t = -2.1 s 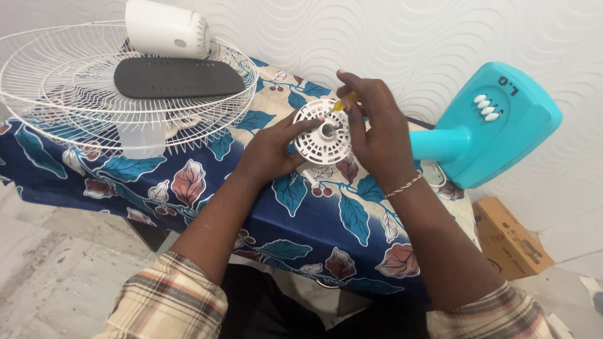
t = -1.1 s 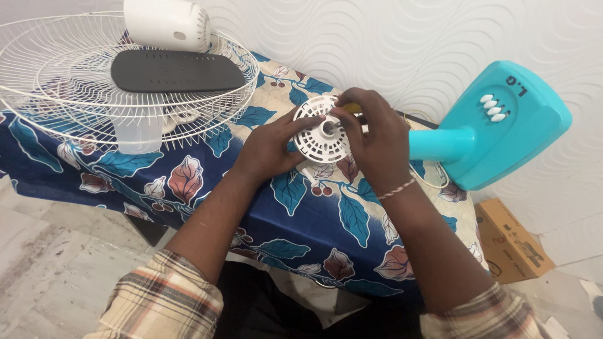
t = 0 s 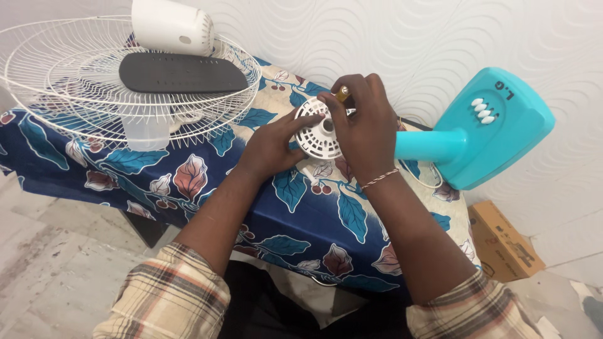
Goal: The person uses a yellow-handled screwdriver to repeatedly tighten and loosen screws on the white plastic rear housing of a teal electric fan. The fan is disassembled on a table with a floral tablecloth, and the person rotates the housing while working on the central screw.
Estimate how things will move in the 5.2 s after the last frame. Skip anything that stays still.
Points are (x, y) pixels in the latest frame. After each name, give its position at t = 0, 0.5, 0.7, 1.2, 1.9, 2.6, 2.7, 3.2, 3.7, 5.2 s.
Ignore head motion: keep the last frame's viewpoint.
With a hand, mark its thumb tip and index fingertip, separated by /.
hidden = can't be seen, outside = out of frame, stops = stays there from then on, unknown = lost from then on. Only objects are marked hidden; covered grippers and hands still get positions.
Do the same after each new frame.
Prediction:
yellow-handled screwdriver: (343, 95) (393, 154) (365, 174) hidden hidden hidden hidden hidden hidden hidden
white slotted motor housing of teal fan: (323, 128) (326, 134) (325, 135) (326, 134) (325, 132) (328, 136) stops
left hand: (315, 155)/(322, 115) (311, 160)/(321, 120) (308, 160)/(323, 122) (314, 163)/(322, 121) (316, 160)/(322, 116) (302, 163)/(322, 116) (303, 160)/(328, 117) (300, 163)/(327, 122) (328, 130)/(322, 122) (325, 122)/(319, 118)
right hand: (319, 93)/(338, 90) (406, 125)/(395, 133) (368, 142)/(359, 159) (376, 154)/(364, 160) (348, 158)/(332, 167) (338, 154)/(333, 147) stops

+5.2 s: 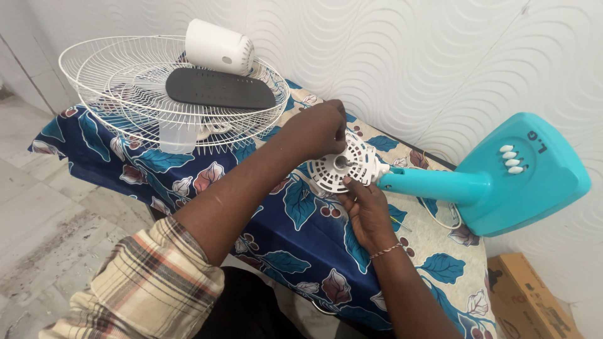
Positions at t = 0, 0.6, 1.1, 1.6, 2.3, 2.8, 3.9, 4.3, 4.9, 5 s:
yellow-handled screwdriver: hidden hidden hidden hidden hidden hidden (360, 201) (384, 194) (357, 134) (356, 133)
left hand: (339, 146)/(333, 141) (343, 147)/(339, 142) (339, 148)/(335, 140) (339, 144)/(344, 126) (334, 148)/(339, 137) (335, 144)/(340, 136) (336, 144)/(341, 135) (337, 145)/(343, 138) stops
right hand: (349, 179)/(346, 173) (348, 180)/(345, 172) (349, 180)/(346, 172) (349, 178)/(348, 170) (348, 178)/(344, 172) (350, 177)/(347, 172) (365, 208)/(359, 195) (385, 208)/(384, 186) (360, 139)/(378, 111) (361, 137)/(377, 109)

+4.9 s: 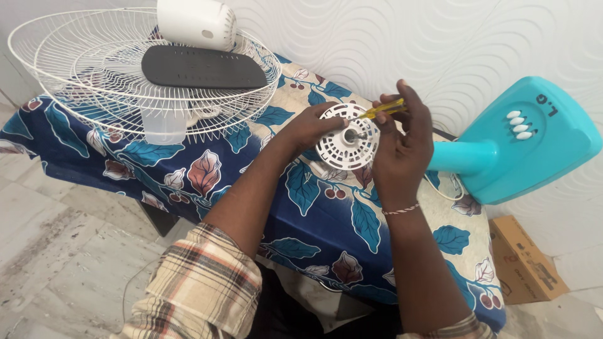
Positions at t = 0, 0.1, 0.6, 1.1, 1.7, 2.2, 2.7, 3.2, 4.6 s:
right hand: (380, 116)/(401, 85) (381, 114)/(400, 83) (376, 115)/(393, 88) (370, 114)/(386, 89) (377, 107)/(376, 77) (353, 129)/(344, 98) (341, 115)/(347, 91) (357, 114)/(367, 91) (379, 111)/(380, 94)

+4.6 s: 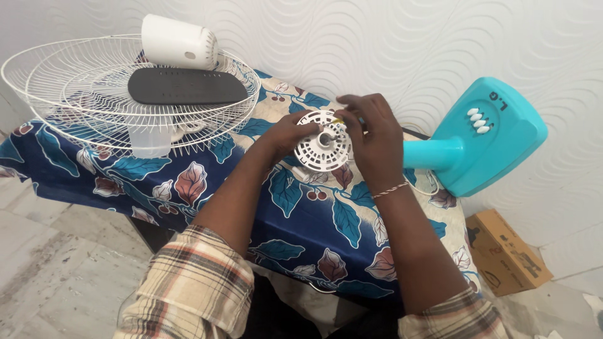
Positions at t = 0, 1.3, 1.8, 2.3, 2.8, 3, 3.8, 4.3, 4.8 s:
yellow-handled screwdriver: (340, 120) (336, 92) (330, 96) (329, 90) (330, 99) (330, 89) (332, 96) stops
left hand: (319, 130)/(324, 123) (318, 115)/(323, 127) (322, 116)/(329, 109) (323, 110)/(325, 119) (324, 109)/(326, 119) (323, 109)/(326, 119) (323, 112)/(327, 124) (324, 111)/(326, 123) (321, 105)/(325, 127)
right hand: (342, 115)/(341, 100) (336, 95)/(336, 53) (330, 101)/(322, 66) (326, 96)/(319, 62) (330, 88)/(325, 73) (333, 82)/(322, 53) (335, 90)/(331, 68) (349, 87)/(343, 66) (325, 92)/(330, 87)

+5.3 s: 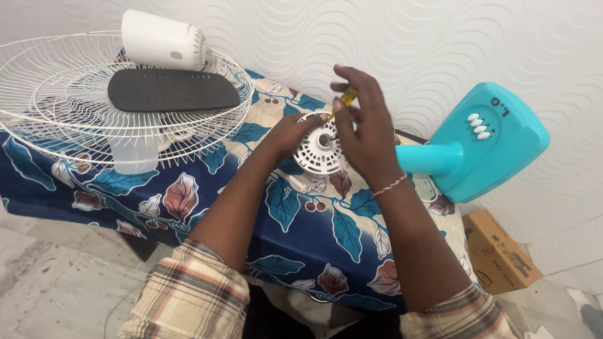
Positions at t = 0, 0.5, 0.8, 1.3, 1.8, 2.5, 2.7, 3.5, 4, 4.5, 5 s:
yellow-handled screwdriver: (344, 102) (332, 107) (338, 98) (331, 104) (339, 109) (327, 105) (397, 117) (337, 185) hidden hidden hidden
left hand: (323, 117)/(325, 129) (323, 117)/(324, 127) (321, 117)/(326, 126) (322, 116)/(325, 127) (323, 117)/(327, 125) (321, 118)/(323, 129) (323, 120)/(322, 129) (323, 120)/(323, 130) (322, 123)/(324, 131) (318, 118)/(323, 135) (273, 139)/(273, 135)
right hand: (338, 102)/(338, 72) (328, 106)/(326, 87) (323, 90)/(335, 69) (324, 101)/(327, 81) (349, 105)/(339, 69) (319, 102)/(321, 88) (395, 115)/(398, 96) (341, 162)/(342, 181) (329, 156)/(319, 151) (330, 155)/(322, 149) (330, 155)/(323, 147)

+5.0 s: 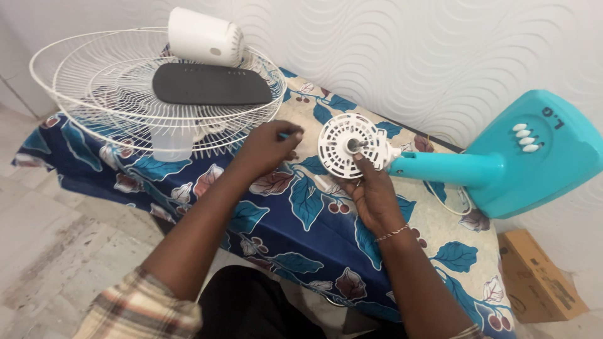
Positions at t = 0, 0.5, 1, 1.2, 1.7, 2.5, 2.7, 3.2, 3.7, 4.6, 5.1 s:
small metal screw: hidden hidden hidden (315, 158) (348, 158) (347, 158) (347, 158) (346, 158) (345, 150) (344, 159) hidden
left hand: (301, 136)/(301, 133) (273, 179)/(275, 168) (281, 170)/(275, 167) (313, 169)/(303, 164) (350, 162)/(341, 154) (353, 159)/(337, 141) (352, 161)/(337, 140) (343, 162)/(344, 155) (339, 148)/(340, 148) (346, 163)/(334, 158) (349, 163)/(343, 157)

